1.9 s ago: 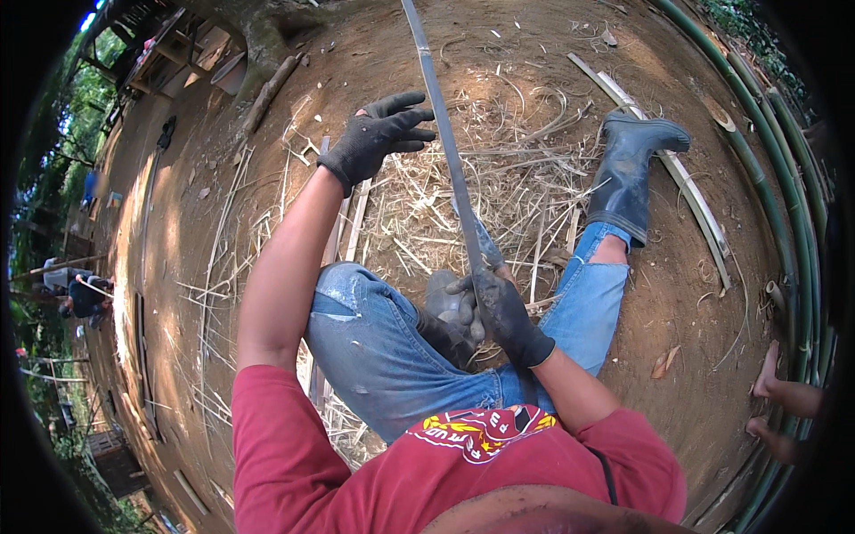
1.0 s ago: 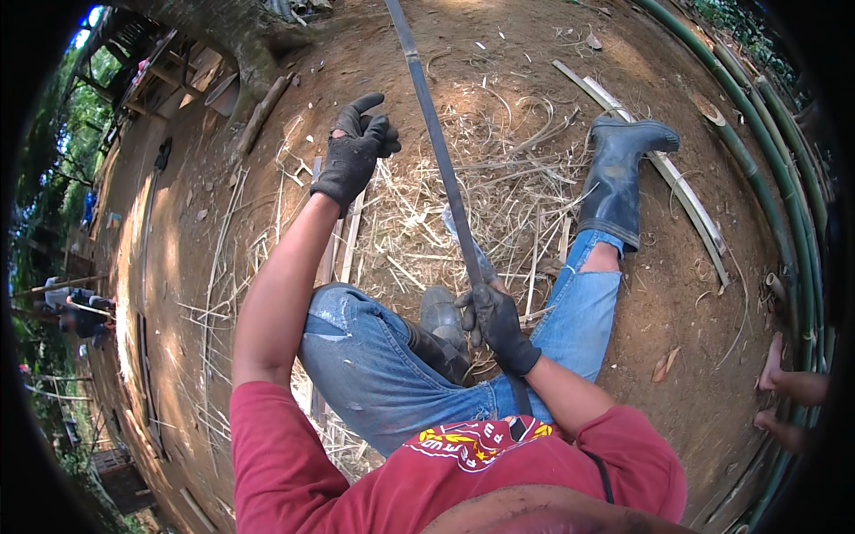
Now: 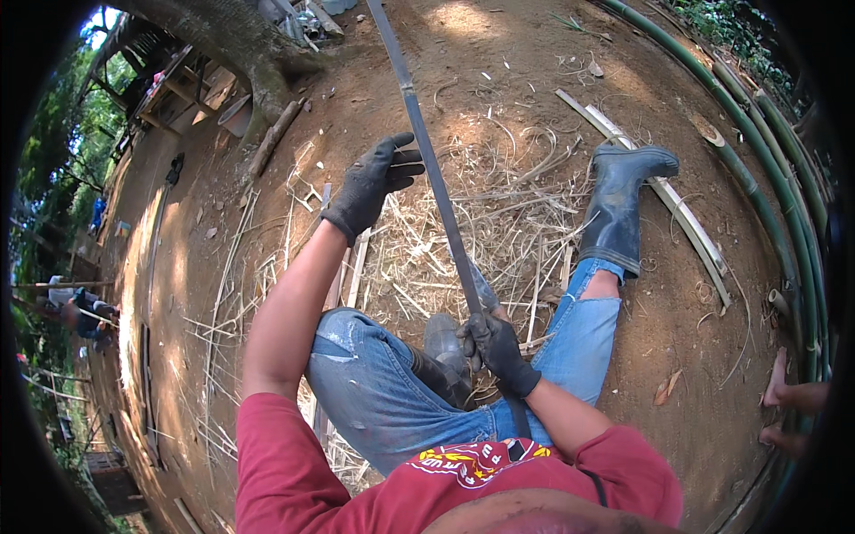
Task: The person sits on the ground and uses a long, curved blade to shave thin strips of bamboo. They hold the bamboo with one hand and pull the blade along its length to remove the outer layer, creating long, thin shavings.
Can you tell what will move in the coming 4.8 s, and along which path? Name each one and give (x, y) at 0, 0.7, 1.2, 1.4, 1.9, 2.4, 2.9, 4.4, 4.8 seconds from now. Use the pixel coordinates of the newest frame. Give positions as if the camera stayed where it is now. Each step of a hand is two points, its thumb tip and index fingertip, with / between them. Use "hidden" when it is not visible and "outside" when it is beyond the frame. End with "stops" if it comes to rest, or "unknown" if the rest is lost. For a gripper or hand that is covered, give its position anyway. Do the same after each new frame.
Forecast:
long bamboo strip: (421, 133) (349, 137) (223, 215) (213, 223) (307, 171) (331, 153) (316, 184) (332, 210) (268, 172)
left hand: (400, 149)/(411, 141) (300, 61)/(315, 63) unknown
right hand: (474, 318)/(463, 334) (456, 326)/(450, 333) (454, 353)/(450, 351) (453, 347)/(450, 344) (459, 335)/(452, 341) (458, 337)/(450, 344) (473, 317)/(460, 318) (448, 356)/(441, 347) (456, 335)/(453, 334)

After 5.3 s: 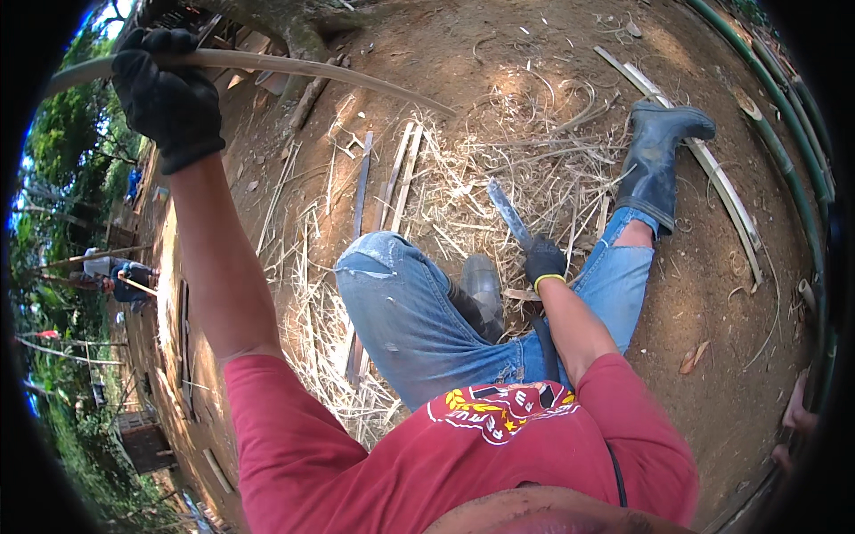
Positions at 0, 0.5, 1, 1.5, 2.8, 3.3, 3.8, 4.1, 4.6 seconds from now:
long bamboo strip: (247, 60) (300, 109) (304, 166) (398, 251) (379, 236) (375, 230) (366, 225) (365, 215) (358, 211)
machete with wooden handle: (514, 224) (517, 225) (561, 223) (424, 219) (417, 201) (413, 202) (449, 180) (440, 183) (390, 199)
left hand: (130, 58)/(143, 37) (122, 123)/(153, 94) (121, 278)/(161, 197) (317, 462)/(327, 396) (250, 425)/(282, 388) (228, 408)/(264, 384) (205, 384)/(237, 366) (185, 377)/(228, 353) (170, 369)/(203, 336)
right hand: (529, 256)/(537, 245) (513, 250)/(514, 252) (541, 238)/(536, 235) (451, 269)/(446, 239) (456, 233)/(455, 224) (464, 224)/(464, 214) (488, 208)/(486, 200) (479, 205)/(477, 198) (422, 225)/(421, 215)

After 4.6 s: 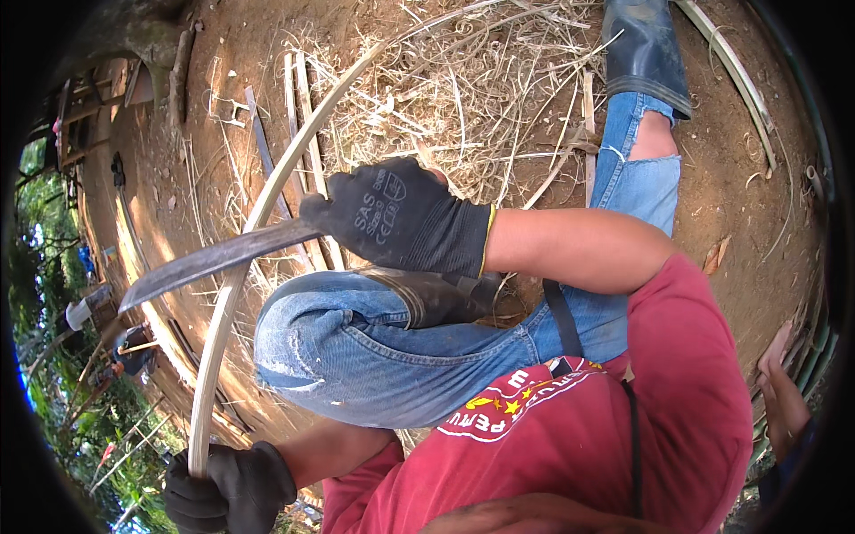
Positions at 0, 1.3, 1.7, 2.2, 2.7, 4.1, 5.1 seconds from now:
long bamboo strip: (246, 240) (267, 260) (260, 256) (255, 241) (263, 242) (270, 239) (260, 225)
machete with wooden handle: (261, 242) (350, 109) (387, 75) (383, 75) (404, 61) stops
left hand: outside outside outside outside outside/(225, 531) outside outside/(218, 532)
right hand: (342, 209)/(335, 192) (408, 127)/(403, 121) (435, 87)/(424, 83) (435, 92)/(431, 88) (434, 85)/(430, 83) (439, 88)/(436, 84) (431, 89)/(432, 87)

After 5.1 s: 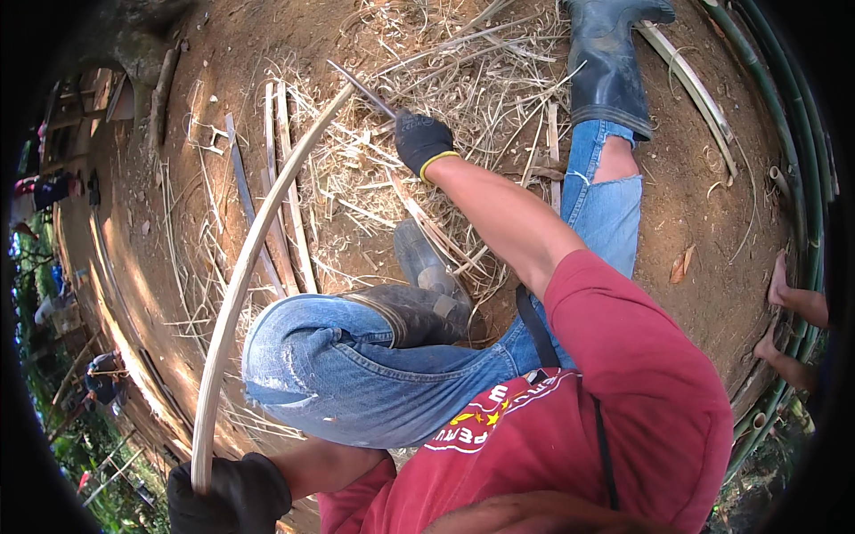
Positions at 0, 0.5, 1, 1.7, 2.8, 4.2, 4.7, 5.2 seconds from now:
long bamboo strip: (248, 254) (237, 269) (234, 278) (237, 276) (235, 266) (169, 348) (127, 310) (132, 329)
machete with wooden handle: (375, 99) (349, 115) (337, 123) (380, 104) (357, 110) (416, 105) stops
left hand: outside outside outside outside outside (97, 425)/(93, 412) (166, 315)/(180, 285) (72, 367)/(76, 339)
right hand: (403, 124)/(403, 123) (384, 145)/(386, 141) (383, 138)/(376, 135) (416, 123)/(410, 119) (405, 118)/(402, 119) (426, 173)/(434, 158) (400, 234)/(420, 254) (431, 211)/(460, 222)

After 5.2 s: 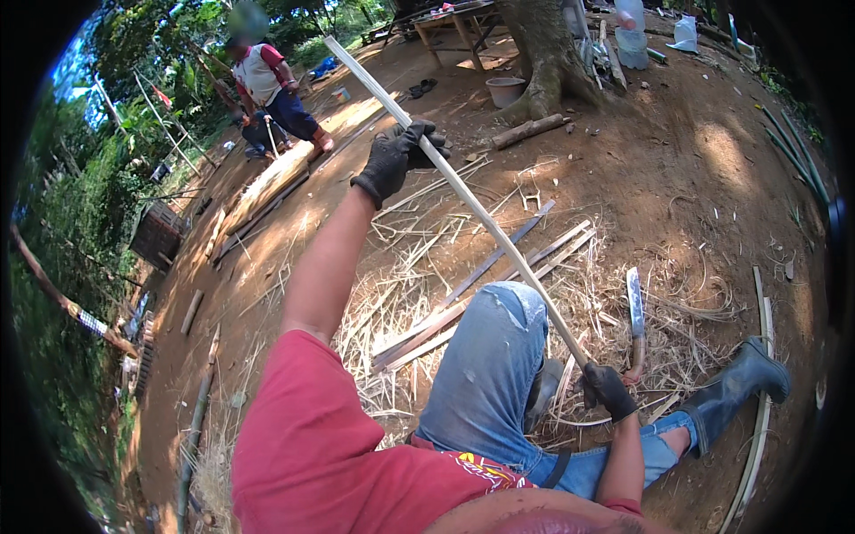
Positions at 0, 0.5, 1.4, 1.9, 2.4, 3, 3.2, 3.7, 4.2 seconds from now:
long bamboo strip: (461, 187) (431, 231) (502, 287) (484, 293) (578, 339) (587, 402) (595, 362) (480, 294) (603, 305)
left hand: (415, 123)/(428, 128) (235, 145)/(243, 139) (357, 292)/(339, 289) (358, 284)/(338, 285) (423, 248)/(411, 241) (513, 306)/(504, 305) (512, 309)/(505, 314) (415, 263)/(410, 269) (426, 190)/(412, 197)
right hand: (589, 364)/(585, 389) (651, 346)/(662, 341) (691, 323)/(703, 318) (665, 379)/(678, 382) (677, 400)/(696, 400) (686, 503)/(686, 517) (692, 405)/(696, 422) (651, 361)/(655, 375) (712, 386)/(716, 396)

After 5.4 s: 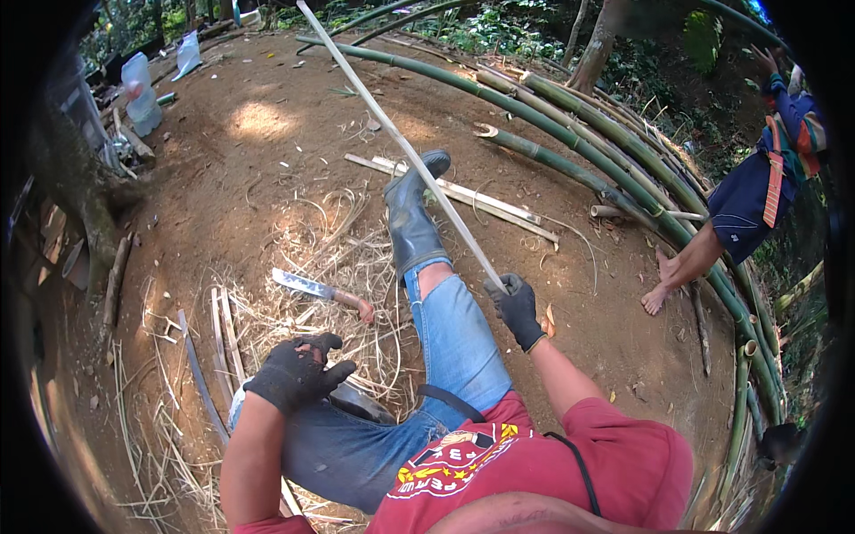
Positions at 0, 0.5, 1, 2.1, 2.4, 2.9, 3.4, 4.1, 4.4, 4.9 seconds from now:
long bamboo strip: (405, 144) (420, 93) (442, 23) (190, 312) (130, 372) (137, 417) (139, 433) (139, 302) (178, 353) (212, 382)
machete with wooden handle: (322, 291) (322, 291) (322, 291) (322, 291) (322, 291) (327, 280) (370, 270) (378, 218) (373, 275) hidden
left hand: (350, 369)/(337, 342) (348, 352)/(332, 330) (325, 351)/(314, 335) (101, 300)/(104, 295) (75, 392)/(77, 384) (101, 450)/(94, 433) unknown
right hand: (485, 282)/(493, 288) (497, 267)/(482, 277) (526, 226)/(527, 231) (343, 302)/(345, 297) (320, 282)/(316, 262) (348, 296)/(346, 281) (401, 297)/(400, 286) (388, 256)/(389, 248) (387, 294)/(390, 289) (296, 214)/(274, 232)

